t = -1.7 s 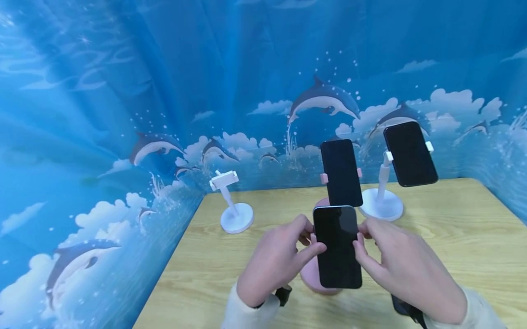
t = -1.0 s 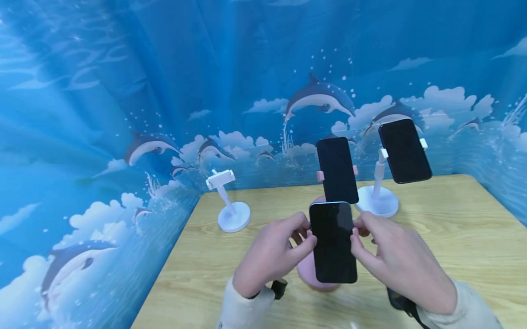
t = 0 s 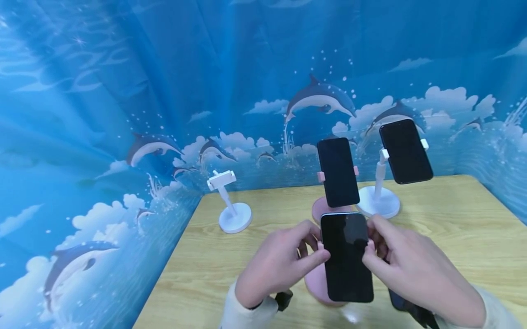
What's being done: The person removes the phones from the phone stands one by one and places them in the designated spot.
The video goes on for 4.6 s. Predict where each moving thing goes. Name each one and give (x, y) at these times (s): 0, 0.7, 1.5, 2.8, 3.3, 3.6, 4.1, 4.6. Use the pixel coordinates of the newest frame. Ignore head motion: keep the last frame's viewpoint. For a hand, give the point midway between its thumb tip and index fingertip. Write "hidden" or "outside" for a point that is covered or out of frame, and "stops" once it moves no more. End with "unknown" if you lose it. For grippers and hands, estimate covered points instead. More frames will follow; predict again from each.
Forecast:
black phone with blue edge: (347, 258) (346, 258) (356, 265) (357, 272) (363, 281) stops
left hand: (325, 249) (326, 254) (338, 250) (326, 255) (329, 255) (331, 252) (333, 250) (338, 244)
right hand: (365, 244) (354, 225) (322, 230) (328, 234) (336, 239) (337, 248) (337, 259) (338, 255)

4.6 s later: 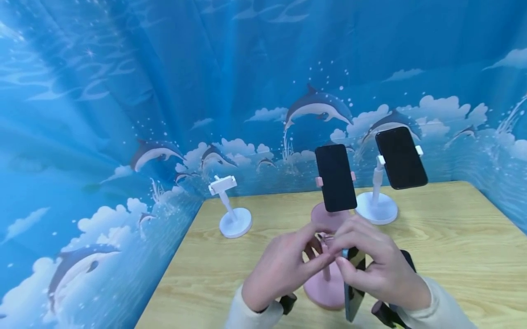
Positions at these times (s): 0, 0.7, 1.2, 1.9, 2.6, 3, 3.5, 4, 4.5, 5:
black phone with blue edge: (354, 281) (350, 275) (356, 258) (354, 249) (390, 249) (439, 268) (441, 279) (442, 286) (438, 298) hidden
left hand: (334, 246) (337, 246) (347, 263) (355, 274) (353, 264) (350, 263) (348, 265) (346, 263) (342, 259) (338, 259)
right hand: (333, 255) (336, 247) (358, 225) (344, 213) (382, 214) (408, 234) (411, 251) (411, 257) (371, 236) (364, 246)

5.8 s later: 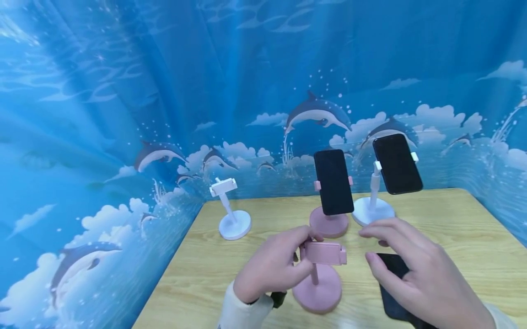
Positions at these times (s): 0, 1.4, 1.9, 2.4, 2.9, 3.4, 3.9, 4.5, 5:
pink phone stand: (318, 272) (271, 210) stops
large black phone: (333, 182) (333, 182) (333, 182) (333, 182) (334, 186) (335, 232) (332, 252) stops
pink phone stand: (326, 211) (326, 211) (326, 211) (326, 211) (327, 215) (324, 255) (319, 275) (318, 273) (315, 273)
left hand: (316, 253) (272, 183) (302, 215) (335, 240) (336, 247) (336, 294) (308, 282) (315, 260) (311, 260)
right hand: (361, 246) (369, 249) (367, 248) (367, 251) (368, 253) (361, 259) (350, 244) (345, 241) (346, 247)

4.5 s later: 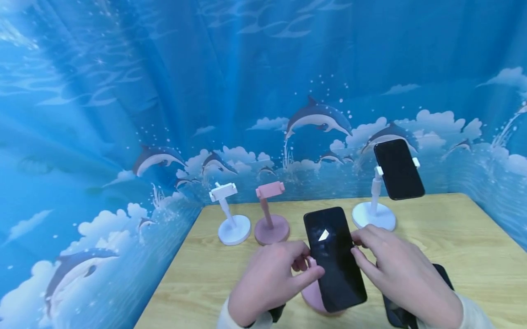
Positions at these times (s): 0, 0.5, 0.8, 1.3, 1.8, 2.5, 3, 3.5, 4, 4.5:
large black phone: (335, 259) (332, 259) (327, 259) (322, 253) (330, 250) (332, 248) (331, 260) (338, 260) (340, 269) (342, 270)
left hand: (318, 268) (313, 267) (307, 266) (304, 253) (312, 257) (314, 242) (319, 248) (318, 264) (326, 273) (323, 281)
right hand: (348, 247) (349, 254) (346, 259) (340, 260) (349, 252) (352, 250) (353, 259) (335, 232) (316, 239) (318, 239)

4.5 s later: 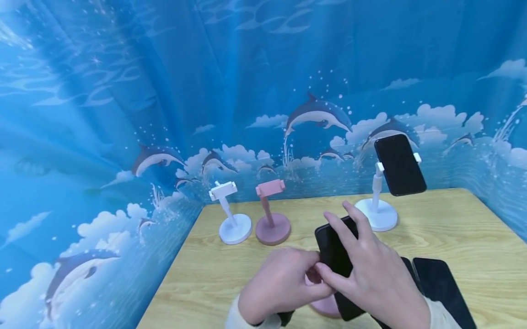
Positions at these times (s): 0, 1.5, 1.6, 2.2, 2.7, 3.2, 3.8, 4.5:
left hand: (324, 280) (342, 271) (342, 270) (336, 274) (331, 275) (330, 275) (329, 266) (333, 265)

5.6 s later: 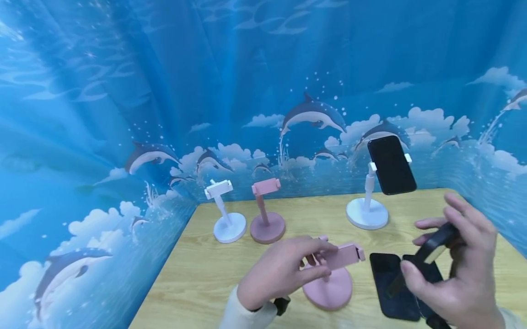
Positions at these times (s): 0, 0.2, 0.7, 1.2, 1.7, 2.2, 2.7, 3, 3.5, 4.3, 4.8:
large black phone: (422, 259) (449, 261) (483, 292) (474, 293) (467, 292) (467, 285) stops
pink phone stand: (327, 271) (327, 272) (327, 273) (328, 272) (325, 273) (325, 274) (326, 271) (326, 271) (327, 272) (331, 267) (320, 220)
left hand: (334, 263) (335, 263) (334, 263) (334, 263) (333, 264) (333, 264) (332, 262) (331, 260) (330, 262) (342, 253) (332, 213)
right hand: (418, 236) (442, 233) (454, 255) (450, 259) (450, 272) (373, 253) (357, 234) (359, 231) (362, 233) (364, 232) (364, 228)

